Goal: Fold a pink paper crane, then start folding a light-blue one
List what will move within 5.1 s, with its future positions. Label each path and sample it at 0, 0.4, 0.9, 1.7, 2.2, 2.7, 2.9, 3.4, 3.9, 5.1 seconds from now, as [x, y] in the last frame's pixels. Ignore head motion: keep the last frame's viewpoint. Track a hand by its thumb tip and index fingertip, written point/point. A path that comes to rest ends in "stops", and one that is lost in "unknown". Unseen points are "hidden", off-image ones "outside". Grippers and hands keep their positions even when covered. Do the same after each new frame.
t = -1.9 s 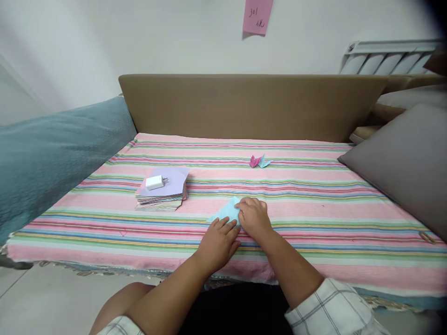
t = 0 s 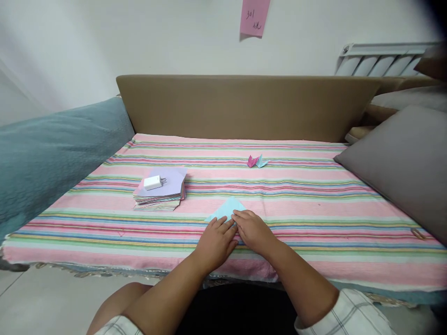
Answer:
light-blue paper sheet: [230, 208] [232, 210] [233, 212] [234, 212] [234, 212] [234, 211] [234, 211] [235, 212] [234, 213] [237, 220]
left hand: [236, 241]/[240, 228] [236, 241]/[240, 228] [228, 243]/[232, 227] [217, 229]/[218, 225] [213, 222]/[212, 220] [215, 221]/[215, 209] [215, 222]/[215, 209] [214, 221]/[216, 210] [212, 221]/[214, 221] [234, 246]/[243, 242]
right hand: [238, 224]/[230, 216] [249, 230]/[239, 223] [258, 226]/[252, 226] [262, 226]/[263, 235] [264, 223]/[267, 235] [256, 224]/[253, 214] [256, 224]/[253, 214] [257, 224]/[257, 223] [251, 224]/[254, 228] [258, 224]/[254, 224]

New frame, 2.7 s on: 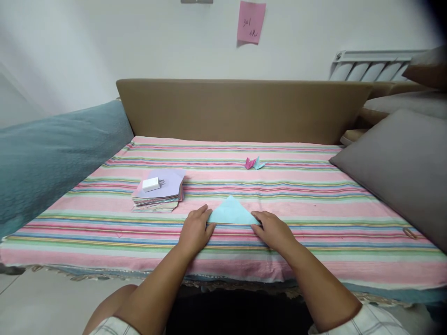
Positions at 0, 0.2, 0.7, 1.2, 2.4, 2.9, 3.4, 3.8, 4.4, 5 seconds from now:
light-blue paper sheet: [232, 213] [232, 213] [232, 214] [231, 215] [235, 222] [236, 222] [235, 223] [233, 225] stops
left hand: [213, 223]/[213, 210] [213, 223]/[213, 211] [212, 223]/[214, 211] [209, 223]/[212, 223] [231, 247]/[240, 243] [221, 232]/[225, 234] [209, 225]/[216, 228] [210, 225]/[215, 228] [208, 227]/[214, 225] [214, 233]/[224, 227]
right hand: [253, 225]/[250, 215] [253, 225]/[250, 215] [254, 226]/[255, 224] [248, 226]/[251, 230] [255, 226]/[252, 226] [257, 230]/[256, 235] [251, 245]/[253, 251] [250, 225]/[245, 224] [238, 240]/[229, 231] [235, 264]/[230, 234]

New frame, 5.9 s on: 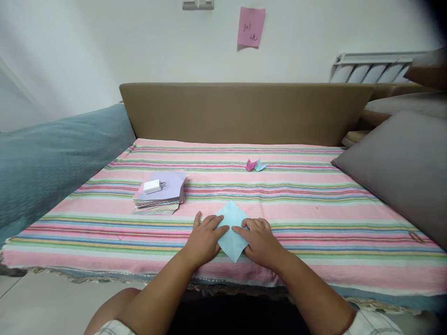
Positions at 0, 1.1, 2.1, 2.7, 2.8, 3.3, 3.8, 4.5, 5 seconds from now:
light-blue paper sheet: [233, 229] [232, 220] [232, 216] stops
left hand: [220, 240]/[230, 228] [213, 230]/[205, 229] [211, 223]/[205, 228] [210, 223]/[204, 229] [210, 223]/[204, 229] [209, 222]/[210, 217] [232, 243]/[235, 230] [233, 246]/[233, 229] [233, 246]/[232, 229]
right hand: [246, 243]/[232, 228] [258, 232]/[254, 230] [255, 223]/[258, 230] [254, 222]/[259, 229] [254, 222]/[260, 229] [256, 223]/[260, 228] [244, 231]/[234, 227] [242, 233]/[232, 229] [250, 232]/[239, 230]

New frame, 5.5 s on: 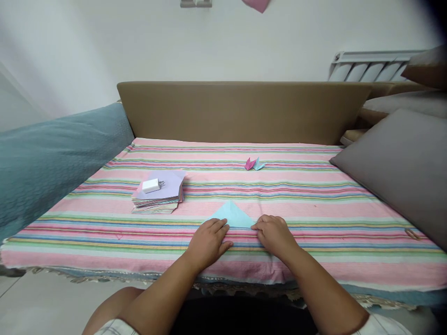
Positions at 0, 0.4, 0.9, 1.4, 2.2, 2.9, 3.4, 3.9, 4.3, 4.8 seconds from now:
left hand: [232, 244]/[230, 227] [232, 244]/[230, 227] [231, 244]/[230, 228] [232, 244]/[231, 228] [230, 243]/[231, 226] [214, 236]/[212, 229] [206, 231]/[202, 233] [203, 227]/[200, 230] [197, 221]/[198, 225] [209, 222]/[210, 215]
right hand: [261, 230]/[251, 230] [269, 230]/[259, 231] [272, 227]/[271, 236] [252, 232]/[239, 226] [247, 235]/[234, 228] stops

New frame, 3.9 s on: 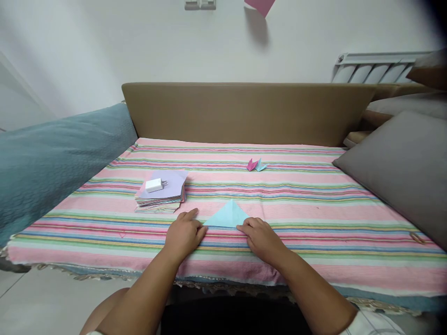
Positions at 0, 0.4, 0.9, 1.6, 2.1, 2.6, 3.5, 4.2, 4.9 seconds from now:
light-blue paper sheet: [231, 215] [231, 215] [232, 215] [233, 215] [234, 215] [231, 217] [233, 230] stops
left hand: [205, 227]/[202, 229] [199, 221]/[200, 225] [211, 222]/[212, 215] [211, 224]/[212, 219] [210, 225]/[212, 220] [208, 226]/[212, 226] [203, 231]/[213, 228] [204, 232]/[211, 224] [211, 243]/[219, 220]
right hand: [251, 235]/[236, 229] [251, 235]/[236, 229] [251, 235]/[236, 229] [253, 228]/[251, 214] [255, 228]/[252, 220] [258, 227]/[252, 227] [263, 233]/[250, 231] [263, 233]/[252, 230] [263, 234]/[250, 225]

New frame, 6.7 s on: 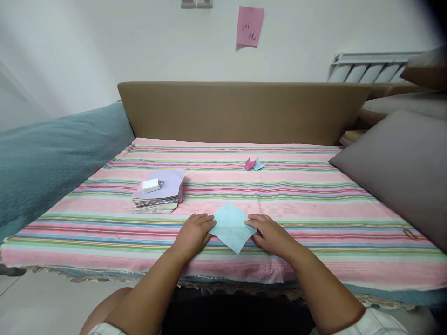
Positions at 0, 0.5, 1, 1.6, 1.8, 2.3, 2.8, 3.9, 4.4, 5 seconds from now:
light-blue paper sheet: [233, 227] [230, 218] [235, 212] [235, 219] [234, 221] stops
left hand: [212, 232]/[219, 224] [211, 226]/[216, 224] [210, 217]/[211, 219] [215, 218]/[214, 221] [216, 218]/[215, 221] [216, 219]/[217, 220] [217, 219]/[219, 219] [222, 228]/[219, 225] [221, 226]/[216, 238] [220, 226]/[218, 237]
right hand: [253, 234]/[243, 223] [253, 226]/[246, 225] [257, 214]/[256, 212] [254, 212]/[253, 207] [254, 215]/[253, 208] [251, 220]/[247, 213] [235, 235]/[231, 227] [235, 236]/[231, 225] stops

